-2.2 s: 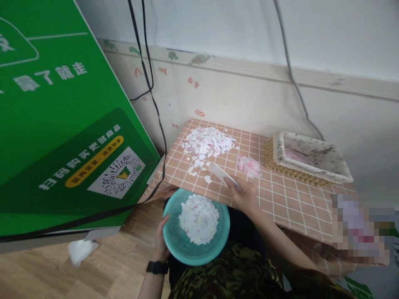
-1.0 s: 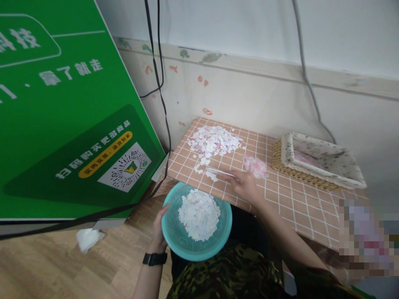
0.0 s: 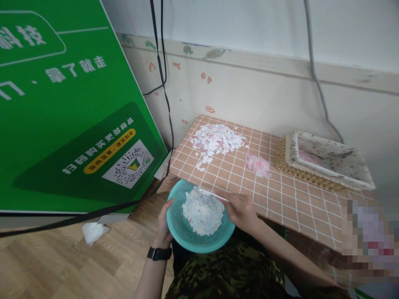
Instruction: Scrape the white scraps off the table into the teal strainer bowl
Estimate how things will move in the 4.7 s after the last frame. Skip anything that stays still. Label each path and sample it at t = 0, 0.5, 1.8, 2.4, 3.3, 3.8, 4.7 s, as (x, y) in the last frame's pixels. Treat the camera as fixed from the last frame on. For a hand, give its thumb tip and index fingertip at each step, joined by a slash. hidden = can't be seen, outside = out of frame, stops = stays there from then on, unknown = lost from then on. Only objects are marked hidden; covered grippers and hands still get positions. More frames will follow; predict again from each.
white scraper card: (213, 194) (210, 169) (218, 154) (218, 156) (236, 174) (242, 186) (231, 194)
right hand: (226, 198)/(217, 191) (219, 170)/(216, 171) (226, 155)/(223, 154) (226, 155)/(223, 156) (243, 177)/(239, 174) (248, 192)/(241, 185) (238, 197)/(230, 193)

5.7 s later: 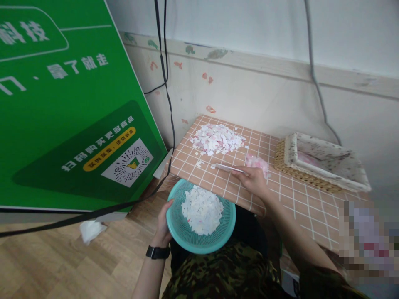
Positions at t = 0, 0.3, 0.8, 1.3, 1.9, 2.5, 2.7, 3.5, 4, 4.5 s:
white scraper card: (229, 169) (229, 173) (219, 189) (215, 172) (213, 163) (214, 165) (217, 163) (219, 162) (212, 162) (204, 160)
right hand: (236, 172)/(231, 170) (236, 175)/(231, 173) (227, 194)/(219, 190) (225, 181)/(218, 174) (220, 168)/(215, 166) (221, 170)/(217, 168) (222, 168)/(219, 167) (226, 162)/(223, 156) (218, 161)/(217, 155) (211, 167)/(207, 160)

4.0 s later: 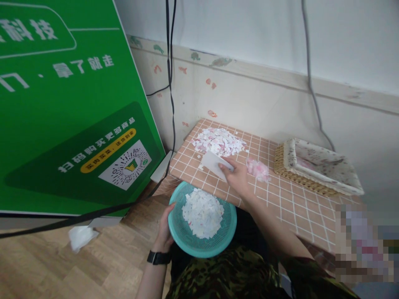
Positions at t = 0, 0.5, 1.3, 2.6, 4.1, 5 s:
teal strainer bowl: (203, 220) (197, 219) (195, 218) (195, 218) (187, 217) (185, 215)
white scraper card: (216, 165) (208, 163) (204, 166) (214, 156) (211, 169) (191, 174)
left hand: (177, 205)/(182, 204) (173, 204)/(177, 203) (170, 200)/(177, 198) (169, 201)/(176, 199) (163, 202)/(167, 200) (161, 198)/(165, 197)
right hand: (223, 165)/(221, 159) (215, 170)/(211, 163) (213, 175)/(207, 167) (221, 159)/(218, 152) (217, 174)/(217, 164) (200, 178)/(192, 173)

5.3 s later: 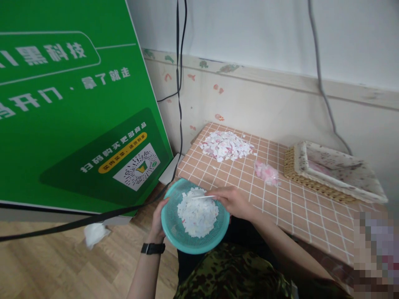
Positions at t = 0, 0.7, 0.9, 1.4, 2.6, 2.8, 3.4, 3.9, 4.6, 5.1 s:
white scraper card: (203, 198) (227, 164) (227, 167) (236, 195) (248, 196) (249, 198) (256, 203) (258, 204) (256, 201) (239, 191)
right hand: (215, 198)/(205, 197) (236, 165)/(232, 159) (236, 167)/(231, 162) (226, 168)/(224, 171) (234, 168)/(234, 170) (235, 169)/(234, 171) (237, 173)/(231, 173) (236, 176)/(233, 174) (246, 172)/(247, 178) (249, 190)/(248, 184)

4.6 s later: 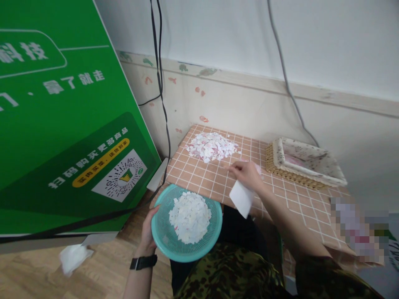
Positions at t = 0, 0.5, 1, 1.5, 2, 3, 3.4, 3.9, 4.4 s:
teal strainer bowl: (187, 223) (185, 224) (183, 226) (184, 226) (188, 227) (191, 230) (191, 230) (190, 230) (194, 230)
white scraper card: (242, 198) (225, 189) (221, 163) (218, 165) (210, 165) (214, 161) (209, 161) (219, 166) (224, 177)
left hand: (162, 208)/(166, 206) (161, 208)/(165, 206) (160, 210)/(163, 207) (160, 211)/(165, 208) (163, 211)/(169, 209) (166, 213)/(172, 211) (165, 213)/(171, 211) (165, 213)/(172, 211) (171, 214)/(175, 211)
right hand: (230, 171)/(233, 176) (235, 187)/(234, 182) (228, 166)/(227, 163) (226, 167)/(224, 164) (216, 169)/(211, 166) (220, 158)/(217, 156) (214, 159)/(212, 158) (224, 164)/(221, 162) (230, 169)/(228, 168)

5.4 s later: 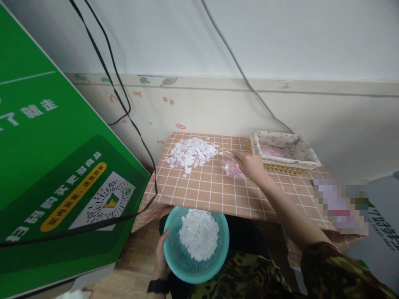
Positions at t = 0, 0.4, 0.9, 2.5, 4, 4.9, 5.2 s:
white scraper card: (229, 154) (224, 157) (202, 162) (218, 170) (192, 167) (194, 177) (197, 172)
left hand: (170, 232)/(174, 228) (171, 232)/(175, 229) (169, 233)/(174, 229) (170, 233)/(174, 230) (168, 234)/(174, 229) (166, 234)/(172, 231) (163, 236)/(168, 232)
right hand: (237, 158)/(232, 153) (233, 160)/(229, 155) (207, 165)/(202, 161) (221, 161)/(218, 159) (197, 166)/(195, 167) (202, 180)/(196, 174) (205, 177)/(201, 171)

